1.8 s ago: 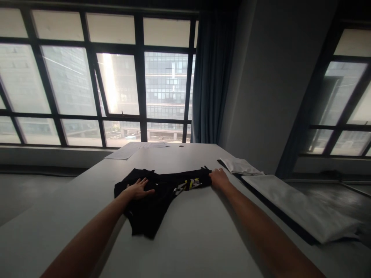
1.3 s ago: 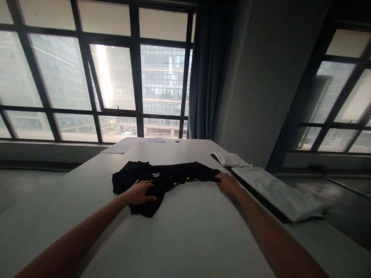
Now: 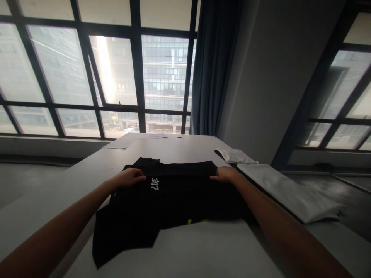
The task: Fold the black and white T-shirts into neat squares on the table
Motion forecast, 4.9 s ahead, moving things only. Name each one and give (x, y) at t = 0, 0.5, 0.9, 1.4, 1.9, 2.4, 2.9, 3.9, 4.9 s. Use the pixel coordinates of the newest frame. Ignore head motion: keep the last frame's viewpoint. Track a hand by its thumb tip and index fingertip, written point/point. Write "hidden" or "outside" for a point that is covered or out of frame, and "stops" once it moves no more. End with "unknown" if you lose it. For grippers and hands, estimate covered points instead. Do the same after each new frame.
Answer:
black T-shirt with white and yellow print: (173, 197) (174, 193) (175, 181) (176, 175) (179, 176) (176, 178) (176, 178) (176, 178) (175, 185)
left hand: (146, 180)/(144, 179) (155, 161)/(150, 158) (158, 155)/(158, 151) (154, 186)/(154, 182) (152, 199)/(152, 198) (143, 193)/(144, 182) (116, 211)/(132, 192) (126, 179)/(124, 182) (110, 204)/(109, 199)
right hand: (209, 177)/(216, 178) (191, 165)/(195, 160) (193, 157)/(196, 155) (203, 182)/(202, 178) (221, 197)/(216, 190) (230, 191)/(227, 191) (244, 195)/(233, 189) (235, 176)/(234, 176) (240, 190)/(236, 183)

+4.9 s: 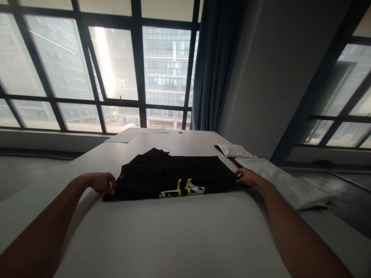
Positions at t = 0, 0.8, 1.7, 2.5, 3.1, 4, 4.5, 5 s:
left hand: (115, 192)/(113, 188) (132, 169)/(130, 170) (132, 169)/(140, 158) (147, 186)/(149, 173) (156, 156)/(158, 154) (141, 151)/(143, 150) (137, 176)/(137, 176) (147, 177)/(146, 177)
right hand: (237, 182)/(234, 176) (223, 179)/(220, 175) (226, 174)/(224, 167) (213, 181)/(213, 172) (211, 164)/(210, 160) (225, 166)/(222, 164) (234, 171)/(227, 169) (231, 172)/(222, 169)

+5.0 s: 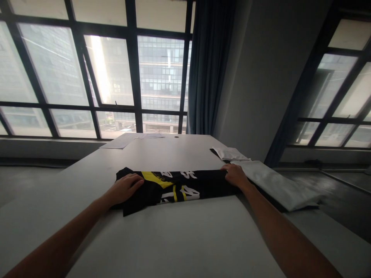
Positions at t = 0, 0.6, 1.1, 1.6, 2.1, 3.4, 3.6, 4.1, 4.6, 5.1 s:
black T-shirt with white and yellow print: (174, 187) (174, 185) (171, 184) (184, 173) (189, 176) (174, 179) (170, 183) (167, 176) (168, 183) (168, 187)
left hand: (143, 183)/(143, 183) (135, 181)/(133, 174) (147, 187)/(144, 178) (161, 169)/(163, 163) (157, 167)/(152, 162) (160, 196)/(166, 188) (150, 209)/(159, 196) (152, 200)/(162, 197) (146, 209)/(161, 210) (146, 203)/(154, 203)
right hand: (227, 175)/(219, 172) (211, 183)/(210, 175) (210, 182)/(210, 174) (217, 178)/(222, 174) (223, 177)/(225, 177) (198, 197)/(189, 199) (190, 198)/(182, 201) (186, 189)/(186, 192) (191, 204)/(182, 206) (193, 200)/(186, 204)

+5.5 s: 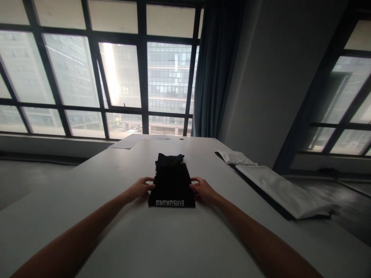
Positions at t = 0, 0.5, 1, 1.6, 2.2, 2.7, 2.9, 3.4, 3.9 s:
black T-shirt with white and yellow print: (172, 181) (172, 183) (171, 183) (174, 189) (173, 187) stops
left hand: (159, 186)/(157, 183) (155, 199)/(155, 196) (149, 196)/(157, 192) (158, 192)/(160, 194) (161, 187)/(160, 173) (170, 196)/(173, 185) (168, 194)/(168, 184) (166, 191)/(163, 180) (170, 197)/(175, 184)
right hand: (188, 184)/(188, 181) (189, 196)/(185, 192) (195, 194)/(186, 188) (195, 192)/(192, 195) (188, 186)/(184, 176) (179, 192)/(177, 182) (178, 193)/(178, 183) (181, 188)/(183, 181) (171, 174)/(172, 168)

